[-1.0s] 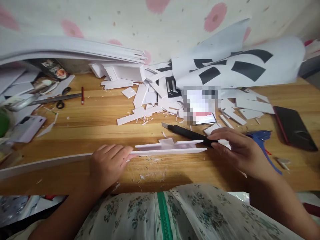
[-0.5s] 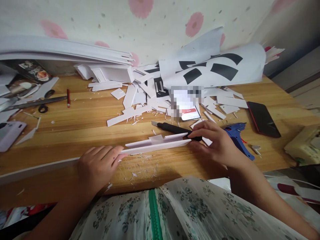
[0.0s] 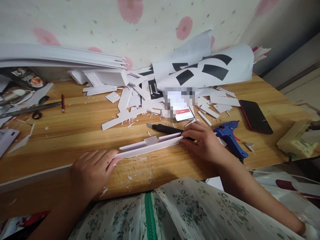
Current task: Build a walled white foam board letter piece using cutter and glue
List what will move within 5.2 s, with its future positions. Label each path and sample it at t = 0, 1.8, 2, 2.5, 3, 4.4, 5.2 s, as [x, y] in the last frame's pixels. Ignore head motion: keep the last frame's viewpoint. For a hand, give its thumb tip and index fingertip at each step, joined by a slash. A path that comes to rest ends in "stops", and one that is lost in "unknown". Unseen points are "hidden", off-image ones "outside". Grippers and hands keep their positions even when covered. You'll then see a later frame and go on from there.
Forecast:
black utility knife: [169, 129] [155, 177] [144, 183] [141, 182] [146, 187] [144, 189] [162, 158]
long white foam board strip: [50, 173] outside outside outside outside outside outside
left hand: [119, 156]/[116, 154] [113, 153]/[120, 150] stops
right hand: [182, 138]/[181, 140] [134, 176]/[142, 168] [122, 177]/[132, 176] [120, 180]/[122, 176] [129, 177]/[126, 184] [119, 177]/[117, 182] unknown

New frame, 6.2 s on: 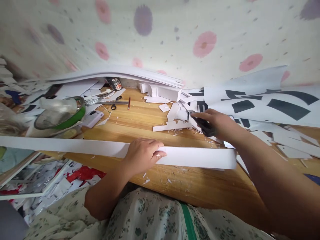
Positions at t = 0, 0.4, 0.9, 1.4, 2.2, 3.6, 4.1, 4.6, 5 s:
black utility knife: [206, 130] [192, 118] stops
long white foam board strip: [85, 147] [84, 144] [86, 134] [83, 131] [77, 120] outside [123, 58] [134, 65] [134, 65]
short white foam board rectangle: hidden [185, 150] [193, 143] [194, 141] [242, 124] [247, 122] [234, 126] [229, 126] [223, 125]
left hand: [164, 152]/[160, 150] [160, 140]/[158, 144] [167, 130]/[163, 138] [168, 126]/[162, 135] [192, 79]/[167, 104] [202, 46]/[183, 55] [184, 75]/[175, 74] [180, 65]/[178, 62] [188, 74]/[183, 69]

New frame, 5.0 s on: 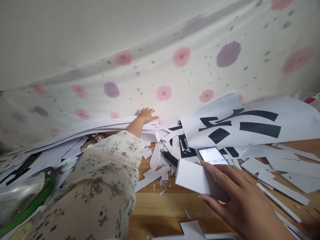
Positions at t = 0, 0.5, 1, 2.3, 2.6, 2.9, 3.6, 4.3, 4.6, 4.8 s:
black utility knife: [171, 158] [170, 159] [169, 161] [189, 229] [189, 227] [191, 220] [189, 179] [188, 221] [179, 233] [180, 224]
short white foam board rectangle: [200, 179] [187, 184] [148, 184] [158, 234] outside outside [138, 232] [141, 208] [153, 219] [155, 221]
left hand: [159, 116]/[155, 113] [179, 225]/[186, 159] [157, 194]/[149, 166] outside/[166, 203] outside/[168, 209] outside/[172, 214] outside/[157, 195] outside/[152, 184] outside/[164, 196] outside/[166, 196]
right hand: [201, 189]/[200, 164] [188, 207]/[189, 163] [170, 168]/[170, 161] [196, 222]/[186, 217] [196, 219]/[186, 217] [197, 215]/[186, 211] [197, 184]/[194, 185] [176, 234]/[183, 212] outside/[182, 223] outside/[185, 218]

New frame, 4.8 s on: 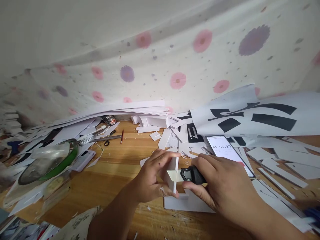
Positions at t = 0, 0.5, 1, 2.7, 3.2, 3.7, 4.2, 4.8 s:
black utility knife: [193, 175] [196, 175] [198, 158] [186, 199] [193, 159] [196, 154] [184, 174] [186, 169]
short white foam board rectangle: [173, 172] [175, 178] [175, 184] [162, 232] [153, 183] [155, 154] [163, 166] [164, 169]
left hand: [184, 202]/[181, 157] [188, 207]/[185, 160] [186, 212]/[186, 165] [174, 221]/[170, 219] [159, 160]/[166, 163] [159, 158]/[165, 152] [166, 168]/[170, 155] [166, 167]/[169, 156]
right hand: [181, 182]/[196, 174] [186, 181]/[200, 174] [191, 165]/[204, 162] [179, 224]/[186, 196] [194, 162]/[191, 155] [188, 160]/[189, 152] [178, 185]/[182, 171] [181, 178]/[185, 166]

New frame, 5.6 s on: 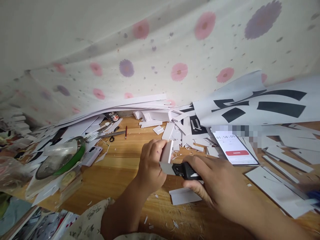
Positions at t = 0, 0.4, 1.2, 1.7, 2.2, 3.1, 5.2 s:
black utility knife: [187, 171] [188, 168] [190, 146] [187, 157] stops
short white foam board rectangle: [166, 154] [168, 155] [168, 164] [156, 156] [177, 171] [211, 200] [203, 188]
left hand: [168, 154]/[171, 144] [167, 154]/[171, 145] [170, 157]/[175, 148] [147, 163]/[166, 140] [148, 189]/[159, 151] [174, 214]/[171, 201] [167, 184]/[167, 187]
right hand: [183, 181]/[187, 168] [182, 179]/[186, 166] [185, 153]/[192, 151] [183, 155]/[179, 137] [213, 166]/[214, 165] [254, 196]/[251, 196] [239, 193]/[237, 193]

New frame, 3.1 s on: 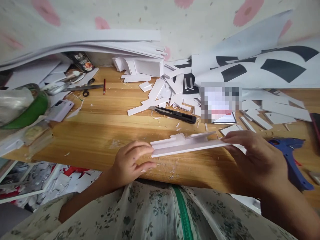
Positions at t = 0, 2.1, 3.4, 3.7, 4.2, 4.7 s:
short white foam board rectangle: [190, 147] [184, 139] stops
left hand: [154, 158]/[152, 149] [150, 137]/[150, 139] [150, 138]/[149, 142] [149, 139]/[149, 143] stops
right hand: [227, 144]/[226, 143] [215, 143]/[213, 142] stops

